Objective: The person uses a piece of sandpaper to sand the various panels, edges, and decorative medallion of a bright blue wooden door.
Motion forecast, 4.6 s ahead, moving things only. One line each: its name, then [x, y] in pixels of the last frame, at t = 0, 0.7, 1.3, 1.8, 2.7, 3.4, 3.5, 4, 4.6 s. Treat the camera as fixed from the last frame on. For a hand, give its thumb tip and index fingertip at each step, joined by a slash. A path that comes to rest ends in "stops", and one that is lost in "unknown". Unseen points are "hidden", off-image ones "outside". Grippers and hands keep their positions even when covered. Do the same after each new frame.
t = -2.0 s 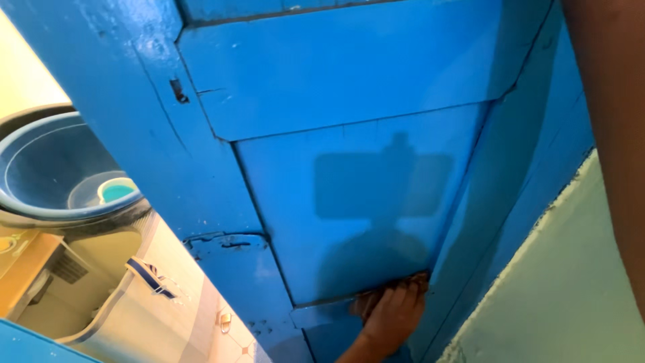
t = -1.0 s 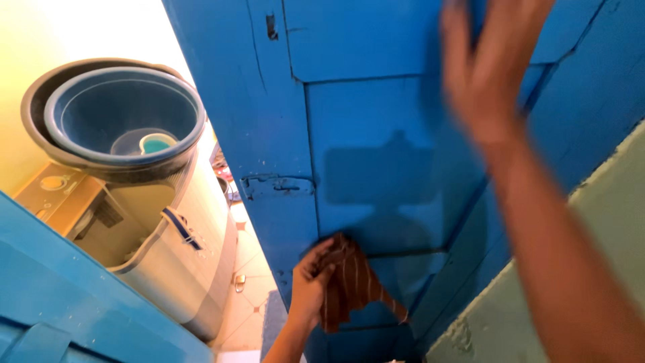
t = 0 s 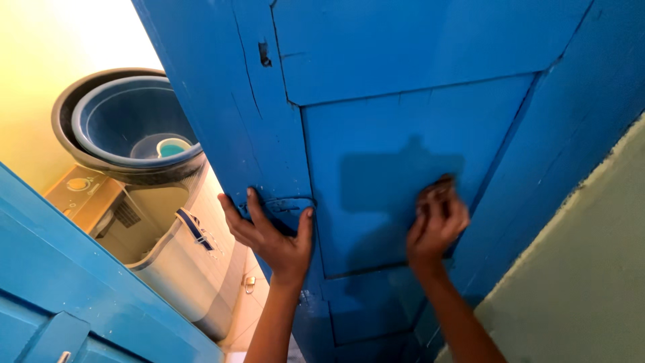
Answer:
brown striped sanding cloth: [436, 195] [392, 205] [443, 188] [339, 222] [350, 182] [333, 219] [330, 199] [315, 112] [340, 258]
left hand: [308, 207]/[248, 190] [314, 198]/[255, 176] [311, 189]/[296, 160] [313, 190]/[300, 162] [310, 191]/[302, 166] [311, 192]/[301, 167] [310, 192]/[296, 167] stops
right hand: [419, 204]/[428, 193] [392, 217]/[387, 208] [440, 192]/[453, 178] [336, 228]/[329, 219] [353, 188]/[347, 175] [341, 225]/[330, 212] [337, 205]/[323, 191] [329, 109]/[316, 94] [343, 268]/[335, 256]

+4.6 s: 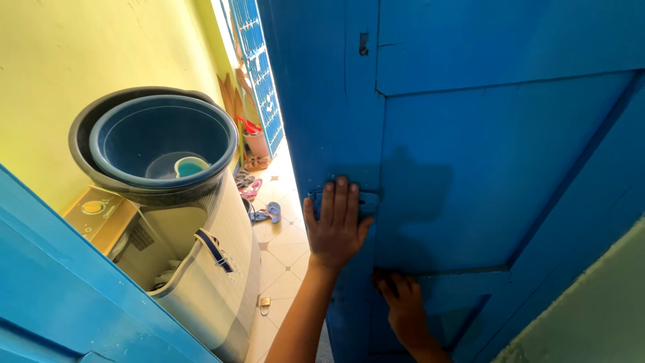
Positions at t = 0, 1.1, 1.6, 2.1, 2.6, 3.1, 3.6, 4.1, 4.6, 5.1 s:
brown striped sanding cloth: [388, 279] [441, 281] [528, 297] [492, 287] [416, 288] [467, 288] [417, 291] [466, 286] [471, 290] [500, 280]
left hand: [371, 216]/[352, 184] [365, 211]/[343, 183] [368, 213]/[339, 186] [375, 214]/[343, 187] [381, 219]/[359, 193] stops
right hand: [392, 291]/[382, 278] [452, 278]/[454, 278] [515, 295]/[506, 267] [503, 276]/[506, 261] [414, 288]/[408, 277] [471, 274]/[462, 274] [417, 288]/[412, 278] [468, 268]/[463, 270] [483, 272]/[479, 272] [500, 272]/[496, 267]

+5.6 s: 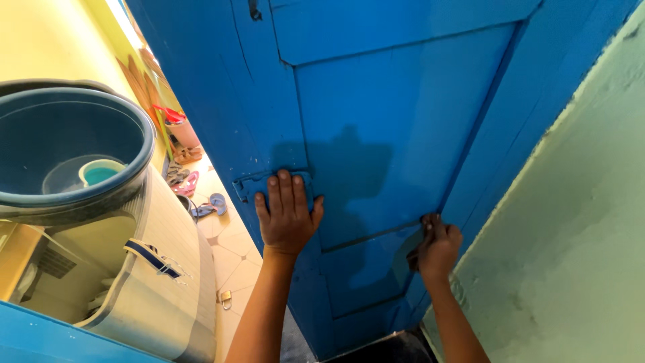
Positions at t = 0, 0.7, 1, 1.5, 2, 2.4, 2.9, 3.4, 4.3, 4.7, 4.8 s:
brown striped sanding cloth: [425, 238] [408, 256] [404, 247] [410, 256] [340, 267] [337, 282] [328, 263] [300, 283] [302, 265] [308, 280] [305, 285]
right hand: [434, 222]/[432, 225] [418, 231]/[417, 225] [412, 231]/[415, 222] [413, 230]/[412, 225] [345, 256]/[347, 241] [337, 251]/[334, 244] [328, 263]/[327, 255] [299, 273]/[294, 262] [300, 256]/[297, 250] [305, 288]/[299, 283] [301, 293]/[297, 288]

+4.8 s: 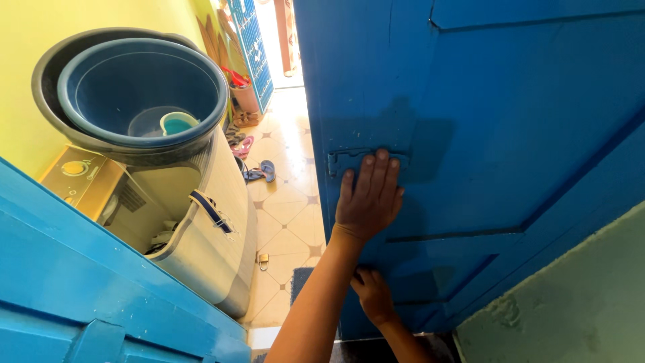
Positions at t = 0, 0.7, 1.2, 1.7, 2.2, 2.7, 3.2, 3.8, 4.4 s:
brown striped sanding cloth: [360, 273] [512, 257] [397, 270] [482, 258] [564, 217] [546, 233] outside outside outside
left hand: [398, 187]/[393, 158] [395, 187]/[387, 159] [395, 188]/[386, 159] [392, 187]/[382, 157] [393, 186]/[380, 157] [391, 187]/[377, 158] stops
right hand: [354, 280]/[351, 274] [522, 245]/[523, 244] [402, 265]/[402, 259] [494, 249]/[502, 246] [591, 207]/[609, 211] [582, 221]/[576, 224] outside outside outside

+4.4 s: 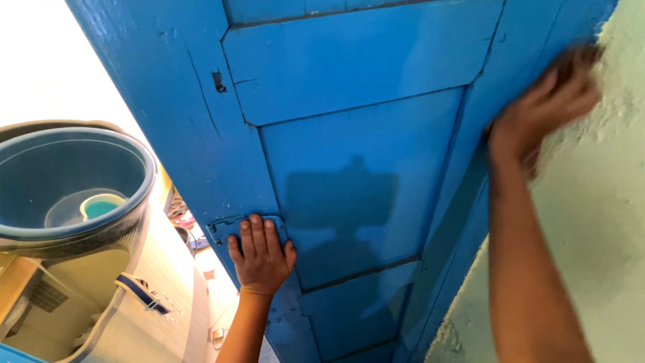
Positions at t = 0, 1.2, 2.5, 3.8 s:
brown striped sanding cloth: [564, 76] [516, 53] [155, 138] [224, 227]
left hand: [288, 240]/[266, 218] [287, 241]/[266, 218] [287, 241]/[273, 218] [289, 243]/[280, 221]
right hand: [550, 80]/[573, 66] [504, 59]/[523, 29] [172, 149]/[132, 134] [158, 236]/[160, 227]

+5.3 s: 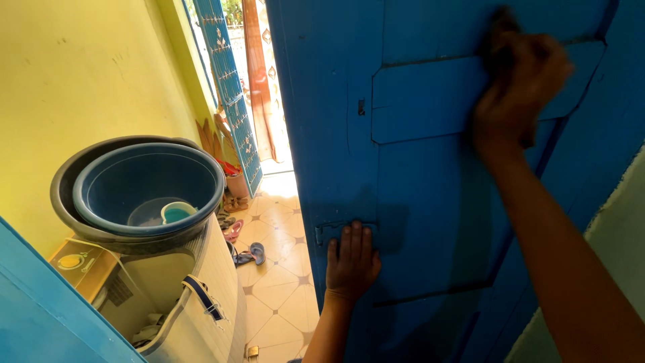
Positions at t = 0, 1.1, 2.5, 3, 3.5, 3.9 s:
brown striped sanding cloth: [502, 50] [404, 169] [496, 296] [404, 302] [475, 298] [388, 305]
right hand: [508, 70]/[513, 41] [403, 177]/[387, 160] [490, 291]/[486, 295] [412, 309]/[407, 303] [470, 293]/[463, 298] [389, 313]/[384, 301]

